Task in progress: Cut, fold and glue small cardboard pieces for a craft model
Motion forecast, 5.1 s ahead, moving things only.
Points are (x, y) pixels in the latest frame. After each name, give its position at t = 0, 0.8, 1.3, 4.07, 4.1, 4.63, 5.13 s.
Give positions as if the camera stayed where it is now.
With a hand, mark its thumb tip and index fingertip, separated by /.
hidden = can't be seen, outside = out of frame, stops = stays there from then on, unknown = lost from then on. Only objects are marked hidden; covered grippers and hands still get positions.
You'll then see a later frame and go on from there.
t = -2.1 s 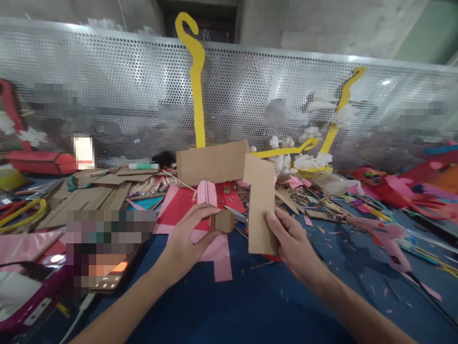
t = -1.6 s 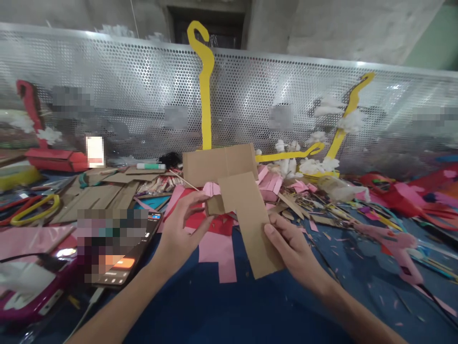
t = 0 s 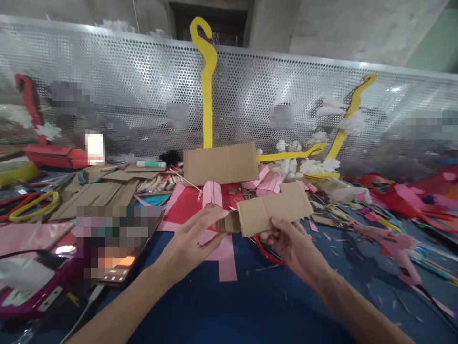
folded cardboard trough with end cap: (229, 223) (222, 225) (219, 222) (213, 253) (213, 253) (220, 257) (225, 254)
flat notched cardboard sheet: (273, 209) (263, 218) (251, 193) (224, 166) stops
scissors with red and yellow handles: (263, 243) (262, 236) (261, 232) (256, 235) stops
left hand: (221, 232)/(228, 211) (217, 228)/(231, 222) (209, 215)/(211, 202) unknown
right hand: (271, 218)/(271, 220) (258, 229)/(252, 233) (275, 212)/(266, 218) (246, 250)/(252, 235) (247, 251)/(253, 236) (245, 256)/(260, 239) (244, 252)/(260, 240)

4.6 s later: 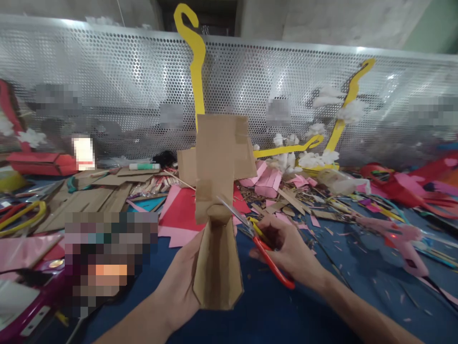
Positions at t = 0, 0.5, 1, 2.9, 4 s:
folded cardboard trough with end cap: (218, 263) (224, 259) (225, 263) (223, 256) (225, 272)
flat notched cardboard sheet: (218, 164) (219, 164) (222, 162) (245, 179) (271, 189)
scissors with red and yellow handles: (256, 235) (254, 237) (256, 238) (268, 236) (262, 234)
left hand: (217, 228)/(229, 233) (213, 226)/(226, 228) (211, 227)/(225, 230) (215, 227)/(221, 229) (218, 227)/(217, 227)
right hand: (245, 260)/(260, 240) (244, 255)/(260, 241) (244, 255)/(262, 244) (263, 251)/(274, 238) (259, 258)/(271, 244)

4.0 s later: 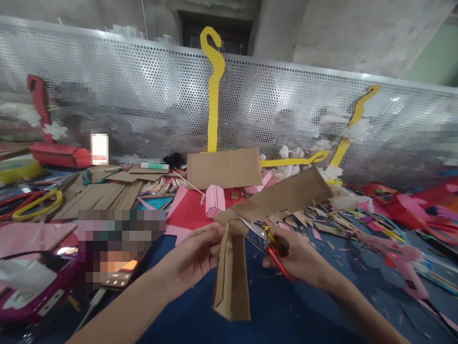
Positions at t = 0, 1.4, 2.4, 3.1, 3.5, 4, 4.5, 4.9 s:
folded cardboard trough with end cap: (232, 272) (217, 235) (252, 291) (246, 267) stops
flat notched cardboard sheet: (281, 198) (270, 224) stops
left hand: (227, 229)/(226, 229) (213, 217)/(219, 217) (252, 250)/(255, 243) (230, 268)/(249, 256) (226, 265)/(245, 250) (229, 261)/(242, 239) (228, 261)/(252, 253) (228, 259)/(254, 255)
right hand: (262, 264)/(274, 251) (263, 243)/(262, 238) (265, 247)/(265, 256) (261, 271)/(251, 239) (258, 269)/(267, 274) (259, 258)/(266, 272) (255, 269)/(266, 273) (257, 270)/(266, 274)

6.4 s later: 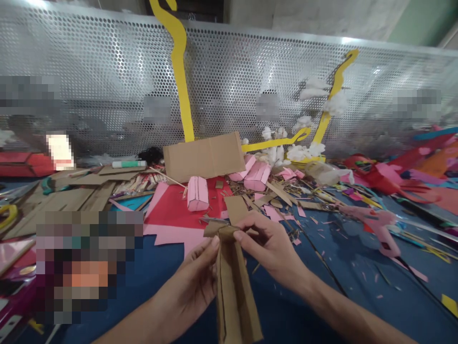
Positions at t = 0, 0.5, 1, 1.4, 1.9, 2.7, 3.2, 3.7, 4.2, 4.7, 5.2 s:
folded cardboard trough with end cap: (235, 289) (229, 283) (231, 284) (230, 284) (224, 289) (231, 305) (229, 306) (227, 307) (222, 303) (216, 294) (234, 286)
left hand: (224, 240)/(230, 239) (223, 240)/(232, 239) (224, 240)/(230, 241) (225, 242)/(230, 244) (229, 243)/(233, 244) (230, 260)/(247, 271) (231, 259)/(248, 272) (232, 259)/(250, 277) (231, 255)/(248, 274) (224, 246)/(237, 255) (224, 240)/(228, 237)
right hand: (236, 232)/(235, 236) (236, 232)/(234, 236) (237, 233)/(224, 222) (238, 234)/(224, 225) (237, 241)/(229, 228) (263, 297)/(247, 252) (264, 297)/(246, 250) (271, 290)/(241, 249) (264, 285)/(239, 246) (246, 270)/(224, 239) (237, 232)/(236, 236)

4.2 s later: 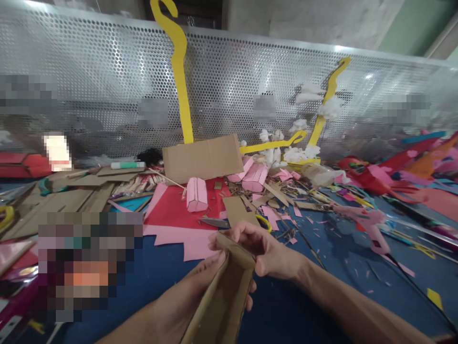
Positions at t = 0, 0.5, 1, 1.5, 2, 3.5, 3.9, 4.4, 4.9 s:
folded cardboard trough with end cap: (223, 298) (216, 290) (233, 282) (242, 270) (229, 255) hidden (197, 241) (221, 250) (220, 246)
scissors with red and yellow handles: (236, 226) (236, 226) (236, 226) (236, 226) (236, 226) (274, 202) (261, 217) (252, 219) (251, 220)
left hand: (230, 253)/(246, 271) (223, 245)/(236, 253) (223, 239)/(227, 236) (222, 237)/(224, 233) (212, 228)/(207, 226) unknown
right hand: (262, 279)/(238, 244) (245, 266)/(224, 237) (236, 231)/(235, 235) (237, 227)/(236, 228) (265, 196)/(260, 199) (260, 219)/(262, 211) (251, 225)/(256, 209) (238, 231)/(234, 217) (236, 233)/(233, 220)

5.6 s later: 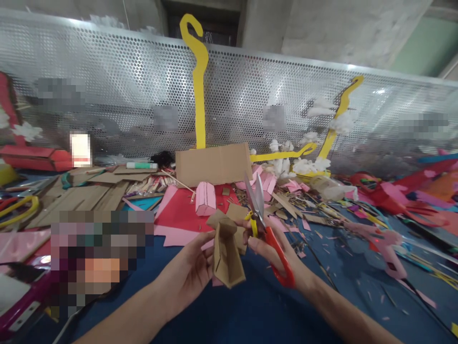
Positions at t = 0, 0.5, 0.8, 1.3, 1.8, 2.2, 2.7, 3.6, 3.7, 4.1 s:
folded cardboard trough with end cap: (227, 252) (226, 254) (229, 261) (228, 266) (229, 271) (228, 271) (227, 273) (223, 274) (222, 275) (225, 282)
scissors with red and yellow handles: (263, 228) (265, 225) (264, 225) (268, 231) (264, 234) (264, 234) (264, 234) (266, 232) (264, 233) (261, 239)
left hand: (219, 233)/(229, 234) (219, 232)/(227, 236) (220, 233)/(229, 233) (221, 230)/(217, 230) (223, 233)/(221, 234) (222, 234)/(217, 233) (223, 235)/(220, 232) (222, 234)/(225, 231) (222, 235)/(226, 230) (227, 239)/(228, 245)
right hand: (249, 238)/(245, 226) (252, 235)/(249, 226) (253, 233)/(251, 225) (271, 237)/(267, 220) (271, 240)/(267, 225) (270, 241)/(269, 229) (276, 239)/(275, 233) (278, 238)/(283, 234) (269, 241)/(280, 233) (259, 255)/(264, 229)

